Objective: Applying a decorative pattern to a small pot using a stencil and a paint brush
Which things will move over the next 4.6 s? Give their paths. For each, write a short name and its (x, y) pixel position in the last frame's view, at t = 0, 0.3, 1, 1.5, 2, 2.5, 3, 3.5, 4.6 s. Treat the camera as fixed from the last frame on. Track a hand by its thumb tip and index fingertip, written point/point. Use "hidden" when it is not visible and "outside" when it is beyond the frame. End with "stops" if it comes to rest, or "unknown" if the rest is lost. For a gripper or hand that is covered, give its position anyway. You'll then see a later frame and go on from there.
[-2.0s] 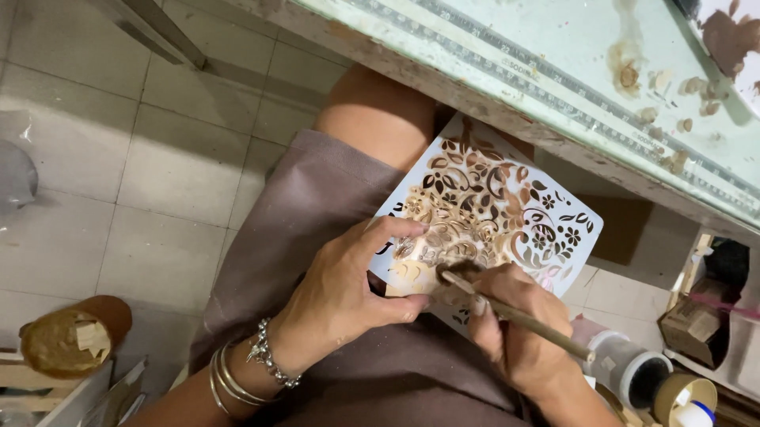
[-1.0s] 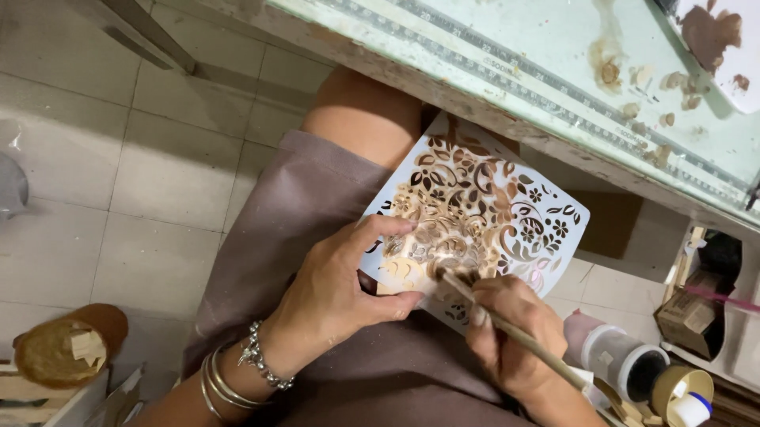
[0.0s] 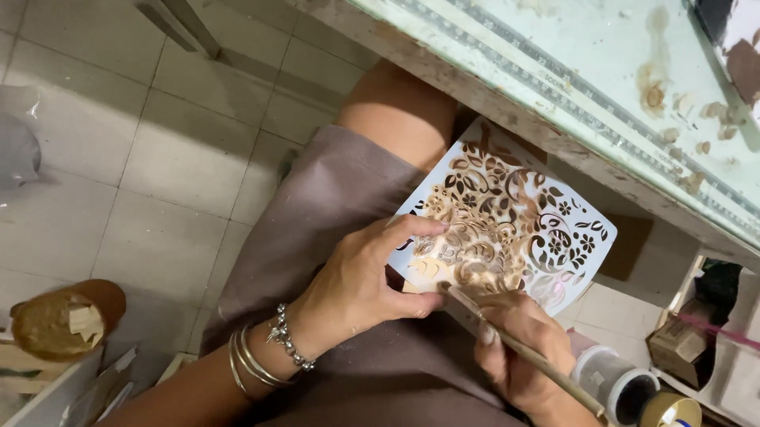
wooden-handled paint brush: (522, 351) (494, 344) (498, 337) (640, 328) (617, 287) (617, 291) (617, 282) (613, 283) (533, 351)
left hand: (436, 299)/(440, 232) (432, 296)/(435, 230) (428, 297)/(436, 218) (432, 305)/(437, 224) (433, 306)/(440, 229) (434, 307)/(434, 230) (438, 301)/(433, 225) stops
right hand: (486, 331)/(488, 315) (464, 323)/(470, 312) (467, 318)/(469, 305) (624, 282)/(633, 269) (583, 257)/(607, 259) (575, 259)/(610, 266) (577, 254)/(613, 261) (575, 251)/(609, 261) (501, 344)/(501, 321)

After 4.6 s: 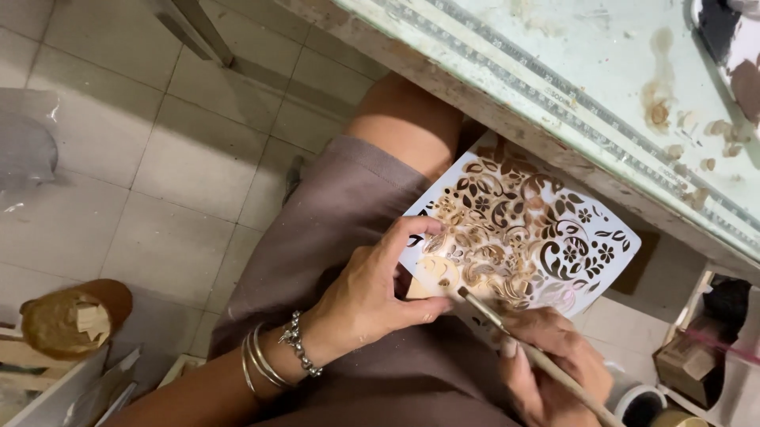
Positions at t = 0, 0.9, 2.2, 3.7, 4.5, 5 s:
white floral stencil sheet: (513, 238) (509, 236) (510, 238) (513, 238) (488, 250) (434, 246)
wooden-handled paint brush: (540, 359) (501, 355) (507, 351) (526, 330) outside outside
small beige patterned pot: (467, 256) (462, 259) (462, 260) (464, 259) (445, 269) (395, 259)
left hand: (445, 311)/(438, 231) (446, 310)/(436, 231) (441, 313)/(435, 233) (443, 308)/(437, 232) (429, 304)/(403, 233) (358, 259)/(360, 235)
right hand: (509, 352)/(509, 329) (470, 335)/(471, 317) (474, 326)/(475, 313) (498, 306)/(504, 308) outside outside

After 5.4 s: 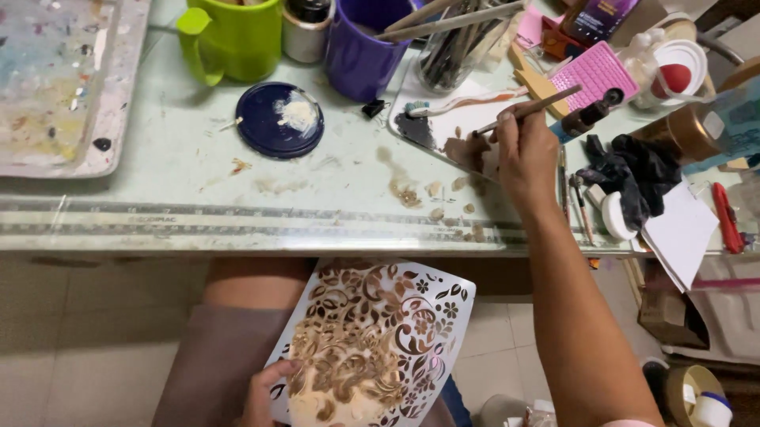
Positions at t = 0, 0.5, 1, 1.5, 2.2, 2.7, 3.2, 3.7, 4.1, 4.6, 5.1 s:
white floral stencil sheet: (373, 340) (355, 345) (335, 354) stops
wooden-handled paint brush: (527, 110) (459, 258) outside outside outside outside outside (372, 426) outside outside outside
small beige patterned pot: (342, 374) (329, 387) (312, 397) (312, 397) (314, 396) stops
left hand: (310, 404)/(293, 367) outside/(296, 377) outside/(286, 379) outside/(287, 382) outside/(287, 381) outside/(286, 380) outside/(289, 379) outside/(289, 381) stops
right hand: (507, 117)/(506, 124) (402, 279)/(403, 298) outside outside/(342, 425) outside/(346, 424) outside/(323, 416) outside (336, 426)/(334, 406) outside outside/(356, 424) outside/(357, 420)

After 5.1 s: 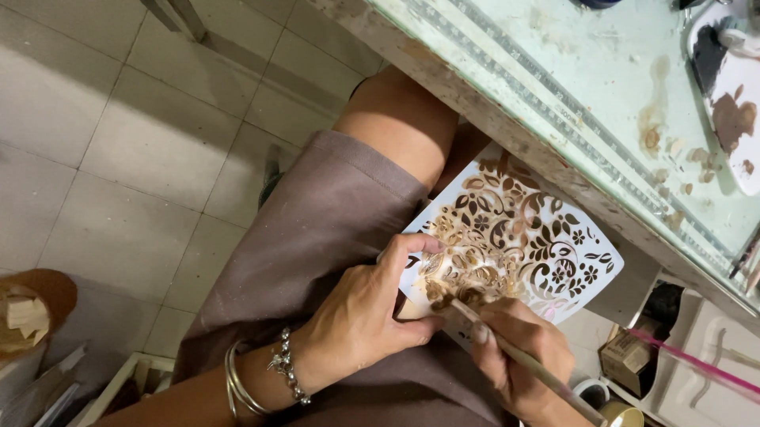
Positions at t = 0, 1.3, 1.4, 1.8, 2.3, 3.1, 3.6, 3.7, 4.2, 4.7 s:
wooden-handled paint brush: (526, 361) (519, 333) (514, 326) (505, 365) (489, 365) (507, 347) (513, 363) (498, 351) (517, 327) (503, 334)
left hand: (443, 325)/(432, 248) (436, 330)/(433, 249) (439, 328)/(432, 248) (441, 328)/(434, 247) (437, 328)/(433, 249) (443, 332)/(438, 255) (445, 332)/(438, 256) (441, 332)/(438, 256) stops
right hand: (479, 329)/(480, 318) (473, 308)/(481, 308) (469, 304)/(477, 304) (466, 340)/(472, 326) (462, 342)/(472, 340) (460, 319)/(469, 317) (465, 325)/(473, 325) (453, 328)/(462, 318) (470, 303)/(479, 296) (463, 311)/(472, 306)

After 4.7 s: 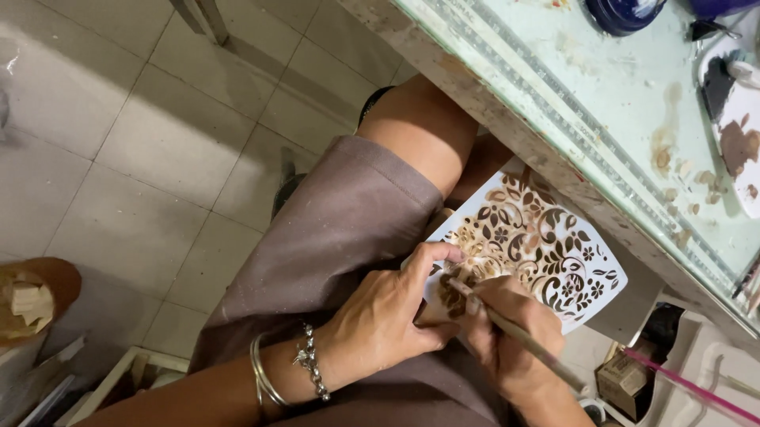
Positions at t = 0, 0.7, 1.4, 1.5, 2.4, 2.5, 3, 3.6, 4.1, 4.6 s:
wooden-handled paint brush: (515, 333) (524, 370) (510, 362) (500, 352) (524, 360) (526, 350) (530, 339) (585, 395) (564, 390) (577, 373)
right hand: (477, 310)/(486, 305) (484, 339)/(478, 332) (467, 327)/(473, 327) (464, 325)/(469, 320) (482, 329)/(489, 318) (485, 323)/(492, 312) (486, 311)/(493, 305) (551, 370)/(552, 371) (535, 360)/(539, 350) (540, 339)/(549, 338)

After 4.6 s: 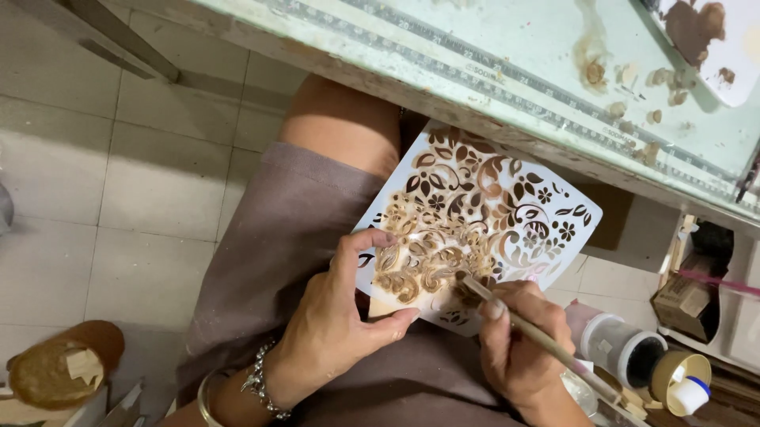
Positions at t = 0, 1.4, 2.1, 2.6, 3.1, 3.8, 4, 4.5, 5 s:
white floral stencil sheet: (473, 223) (489, 244) (655, 309) outside outside (725, 345) (717, 358) (707, 354) (709, 347)
wooden-handled paint brush: (538, 337) (578, 333) hidden hidden hidden outside outside outside outside
small beige patterned pot: (426, 263) (438, 271) (459, 286) (499, 328) (419, 303) (450, 347) (451, 326) (453, 283) (440, 284)
left hand: (410, 322)/(385, 242) (416, 321)/(390, 247) (424, 356)/(342, 242) (420, 395)/(430, 376) (358, 354)/(344, 324) (418, 422)/(402, 345) (416, 391)/(402, 331) (408, 346)/(405, 307) (373, 325)/(382, 312)
right hand: (495, 309)/(503, 305) (539, 309)/(565, 299) unknown

